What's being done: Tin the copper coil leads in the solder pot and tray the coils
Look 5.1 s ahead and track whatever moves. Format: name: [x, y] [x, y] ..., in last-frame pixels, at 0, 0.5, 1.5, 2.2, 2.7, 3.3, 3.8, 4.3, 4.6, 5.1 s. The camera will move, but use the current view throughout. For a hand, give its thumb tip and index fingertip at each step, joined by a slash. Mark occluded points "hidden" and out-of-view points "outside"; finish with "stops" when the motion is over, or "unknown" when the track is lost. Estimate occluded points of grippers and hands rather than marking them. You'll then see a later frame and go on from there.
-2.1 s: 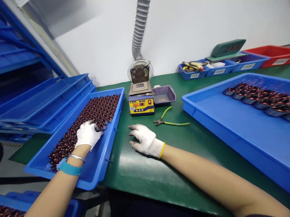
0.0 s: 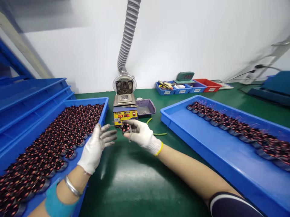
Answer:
copper wire coil: [126, 128] hidden hidden [188, 99] [250, 142] hidden hidden hidden hidden hidden
copper wire coil: hidden hidden hidden hidden hidden hidden hidden hidden [118, 135] [116, 142]
left hand: [98, 124]/[110, 125] [124, 146]/[120, 143] [125, 146]/[120, 142] unknown

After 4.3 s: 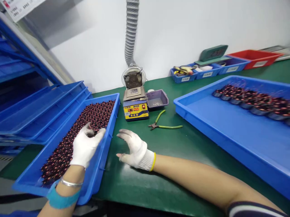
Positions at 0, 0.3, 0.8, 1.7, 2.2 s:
copper wire coil: hidden [126, 128] [123, 135] [125, 137] [126, 134]
right hand: [118, 155]/[118, 134] [126, 134]/[127, 123] [122, 143]/[122, 130] [123, 147]/[123, 132] [123, 144]/[123, 129]

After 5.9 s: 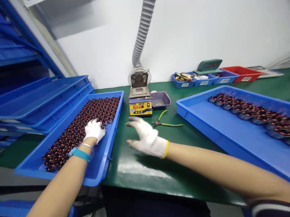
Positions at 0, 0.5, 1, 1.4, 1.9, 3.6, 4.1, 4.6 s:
copper wire coil: [102, 126] [130, 120] [142, 122] [136, 126] [136, 128] hidden hidden hidden
left hand: [105, 128]/[103, 126] [138, 119]/[127, 121] [140, 116]/[139, 112] [123, 105]/[128, 105] [123, 107]/[118, 118] [140, 132]/[136, 137] stops
right hand: [130, 139]/[128, 122] [131, 131]/[134, 117] [136, 126]/[135, 119] [136, 131]/[134, 124] [135, 133]/[135, 125] unknown

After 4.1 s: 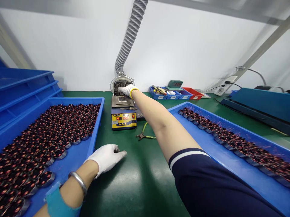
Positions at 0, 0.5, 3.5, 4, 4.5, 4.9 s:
copper wire coil: hidden hidden hidden [59, 152] [72, 142] [128, 141]
left hand: [126, 150]/[120, 156] [126, 151]/[120, 156] [67, 126]/[59, 123] [67, 156]/[61, 151] [91, 137]/[81, 139] [138, 142]/[124, 135]

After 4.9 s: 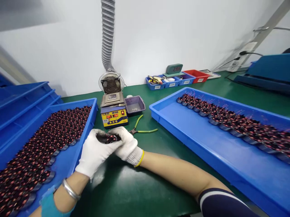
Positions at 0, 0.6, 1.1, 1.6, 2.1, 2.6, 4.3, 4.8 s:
copper wire coil: [111, 139] [110, 142] [107, 144] [106, 148] [106, 147] [118, 91] hidden [108, 88]
left hand: [119, 139]/[107, 134] [110, 137]/[108, 136] [76, 124]/[81, 124] [83, 126]/[86, 126] [71, 127]/[72, 127] [111, 155]/[110, 151] [110, 153]/[110, 149] [110, 153]/[110, 151]
right hand: [109, 143]/[109, 132] [109, 150]/[110, 125] [104, 153]/[105, 128] [103, 157]/[103, 133] [103, 157]/[102, 133] [112, 91]/[115, 92] unknown

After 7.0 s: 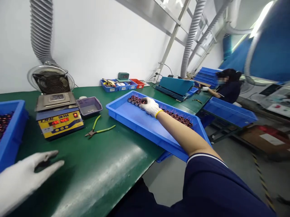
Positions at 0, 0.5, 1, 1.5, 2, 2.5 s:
copper wire coil: hidden hidden hidden outside [10, 160] [32, 150]

